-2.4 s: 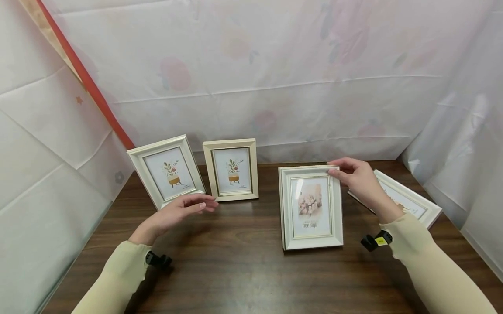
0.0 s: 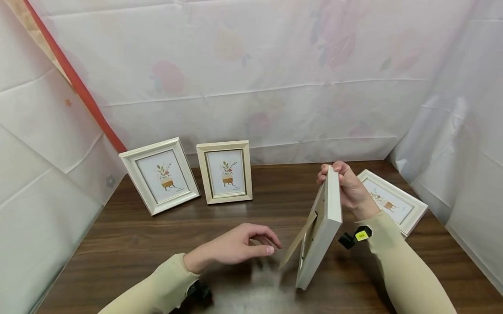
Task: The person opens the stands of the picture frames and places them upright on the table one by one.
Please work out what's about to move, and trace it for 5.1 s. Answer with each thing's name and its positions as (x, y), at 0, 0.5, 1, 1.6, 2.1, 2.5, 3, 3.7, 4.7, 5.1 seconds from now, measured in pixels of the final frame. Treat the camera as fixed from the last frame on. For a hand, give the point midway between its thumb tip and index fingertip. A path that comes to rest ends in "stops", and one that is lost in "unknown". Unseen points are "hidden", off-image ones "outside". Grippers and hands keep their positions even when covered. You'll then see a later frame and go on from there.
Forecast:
white picture frame with pink flower photo: (321, 226) (315, 223) (319, 225) (323, 230) (325, 226) (323, 226) (325, 223) (319, 199) (301, 178) (299, 177)
left hand: (271, 251) (274, 254) (271, 251) (263, 231) (258, 231) (238, 223) (213, 215) (201, 215) (209, 219) (226, 228)
right hand: (333, 173) (331, 174) (331, 174) (332, 179) (336, 176) (336, 178) (341, 179) (344, 165) (322, 149) (320, 148)

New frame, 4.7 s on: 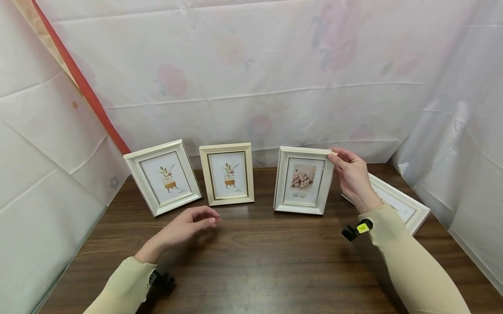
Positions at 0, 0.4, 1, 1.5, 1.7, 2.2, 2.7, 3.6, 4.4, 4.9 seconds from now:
left hand: (211, 221) (227, 229) (242, 238) (235, 232) (231, 230) (217, 224) (210, 223) (204, 225) (207, 227) (213, 229)
right hand: (324, 152) (321, 150) (323, 149) (336, 156) (344, 157) (356, 167) (365, 174) (365, 174) (372, 169) (377, 163)

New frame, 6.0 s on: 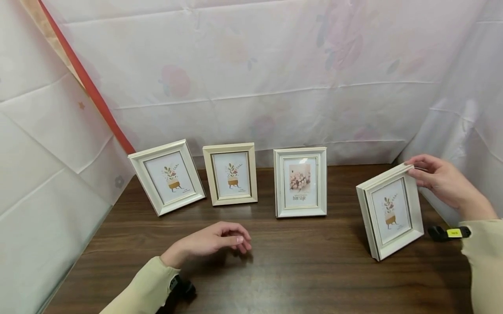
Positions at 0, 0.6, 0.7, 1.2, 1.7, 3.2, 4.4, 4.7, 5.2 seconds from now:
white picture frame with potted plant print: (391, 210) (384, 212) (380, 213) (372, 216) (363, 224) (340, 224) (343, 226) (351, 225) (359, 222)
left hand: (239, 243) (232, 231) (230, 228) (219, 216) (218, 215) (304, 264) (292, 250) (288, 247) (265, 230)
right hand: (403, 170) (402, 167) (402, 167) (390, 167) (372, 168) (346, 165) (346, 167) (351, 166) (371, 171)

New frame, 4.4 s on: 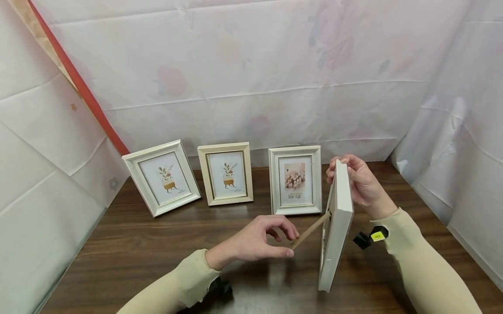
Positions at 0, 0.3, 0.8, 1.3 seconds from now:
white picture frame with potted plant print: (336, 223) (343, 222) (352, 219) (373, 207)
left hand: (287, 249) (283, 245) (260, 229) (240, 222)
right hand: (339, 165) (344, 164) (364, 168) (397, 164)

